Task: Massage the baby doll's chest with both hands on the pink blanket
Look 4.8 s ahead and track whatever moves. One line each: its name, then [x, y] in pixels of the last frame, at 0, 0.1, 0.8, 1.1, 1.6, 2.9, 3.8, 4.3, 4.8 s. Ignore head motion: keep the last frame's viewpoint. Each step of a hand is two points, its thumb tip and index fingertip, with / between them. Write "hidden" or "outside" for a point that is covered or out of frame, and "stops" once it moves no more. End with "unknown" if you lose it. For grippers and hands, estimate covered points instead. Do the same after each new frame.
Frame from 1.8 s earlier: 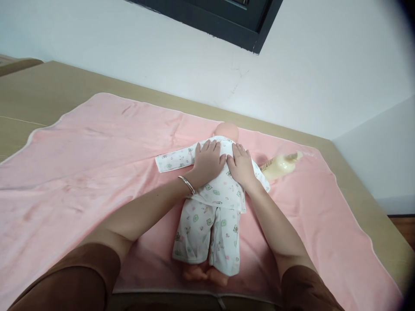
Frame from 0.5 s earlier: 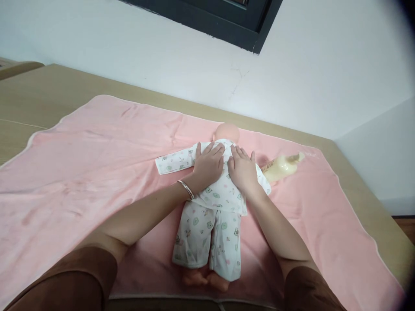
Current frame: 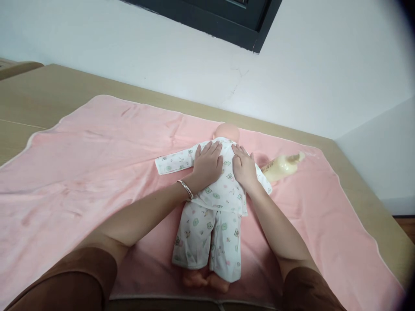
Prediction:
left hand: [220, 156]/[223, 145] [220, 156]/[223, 145] [216, 152]/[221, 145] [215, 151]/[220, 144] [215, 151]/[221, 145] [289, 163]/[300, 166] [241, 130]/[280, 138] [304, 211]/[322, 171] [252, 168]/[268, 159]
right hand: [237, 156]/[231, 145] [237, 156]/[231, 145] [231, 156]/[236, 138] [226, 159]/[226, 145] [228, 157]/[225, 145] [308, 149]/[294, 161] [223, 189]/[250, 145] [243, 194]/[286, 147] [239, 236]/[255, 172]

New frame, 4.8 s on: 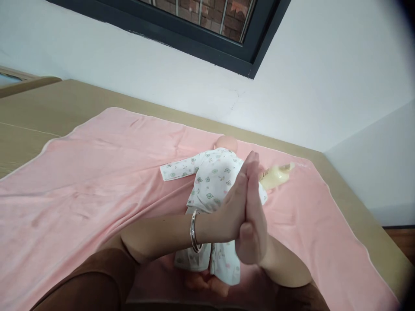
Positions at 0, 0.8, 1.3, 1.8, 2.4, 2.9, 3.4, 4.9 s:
left hand: [250, 173]/[263, 166] [215, 150]/[221, 147] [213, 152]/[216, 146] [213, 152]/[219, 148] [215, 153]/[221, 152] [220, 160]/[218, 153] [222, 161]/[221, 158] [222, 162]/[217, 161]
right hand: [241, 223]/[252, 173] [223, 166]/[220, 155] [219, 167]/[219, 155] [222, 164]/[219, 155] [227, 162]/[232, 154] [226, 164]/[234, 155] [228, 164]/[229, 156] [229, 168]/[232, 159]

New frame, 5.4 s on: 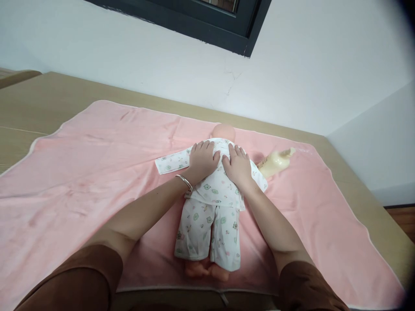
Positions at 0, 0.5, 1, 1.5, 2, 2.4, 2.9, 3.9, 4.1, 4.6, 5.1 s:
left hand: [217, 152]/[215, 146] [217, 151]/[215, 146] [217, 151]/[216, 145] [218, 151]/[216, 144] [218, 152]/[215, 145] [217, 155]/[217, 153] [219, 152]/[218, 145] [219, 153]/[219, 153] [219, 153]/[217, 152] [219, 155]/[221, 154] [219, 156]/[219, 150]

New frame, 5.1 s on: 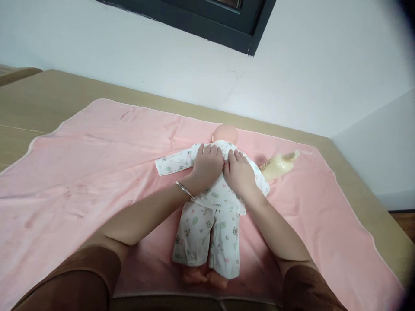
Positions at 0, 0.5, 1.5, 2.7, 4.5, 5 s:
left hand: [220, 158]/[221, 151] [221, 152]/[218, 146] [212, 145]/[213, 138] [268, 141]/[281, 150] unknown
right hand: [226, 162]/[229, 151] [227, 158]/[231, 145] [224, 160]/[226, 144] [309, 144]/[302, 130] [218, 240]/[238, 186] [208, 275]/[202, 228]

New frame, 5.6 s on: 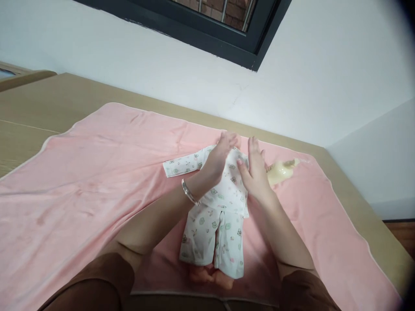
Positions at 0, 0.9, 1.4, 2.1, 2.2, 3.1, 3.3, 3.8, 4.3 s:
left hand: [224, 134]/[239, 134] [217, 146]/[225, 147] [220, 152]/[224, 148] [225, 159]/[225, 158] [224, 158]/[223, 159] [224, 158]/[224, 151] [224, 158]/[224, 151] [224, 158]/[224, 150] [225, 159]/[225, 157]
right hand: [236, 163]/[247, 139] [229, 163]/[233, 152] [230, 161]/[236, 152] [232, 161]/[235, 155] [232, 162]/[235, 158] [231, 161]/[237, 152] [231, 161]/[237, 152] [231, 161]/[236, 152] [231, 164]/[234, 155]

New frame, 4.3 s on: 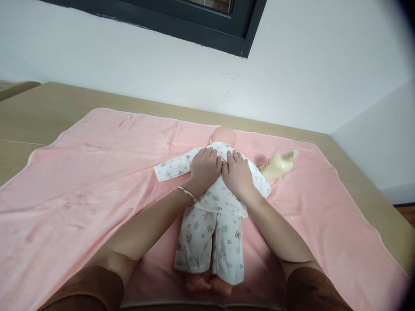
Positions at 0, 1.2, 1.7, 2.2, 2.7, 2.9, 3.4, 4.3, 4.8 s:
right hand: [225, 162]/[228, 152] [229, 157]/[229, 147] [228, 157]/[228, 146] [228, 157]/[230, 147] [229, 157]/[229, 150] [229, 158]/[229, 148] [230, 159]/[230, 148] [224, 160]/[226, 144] [219, 163]/[220, 150]

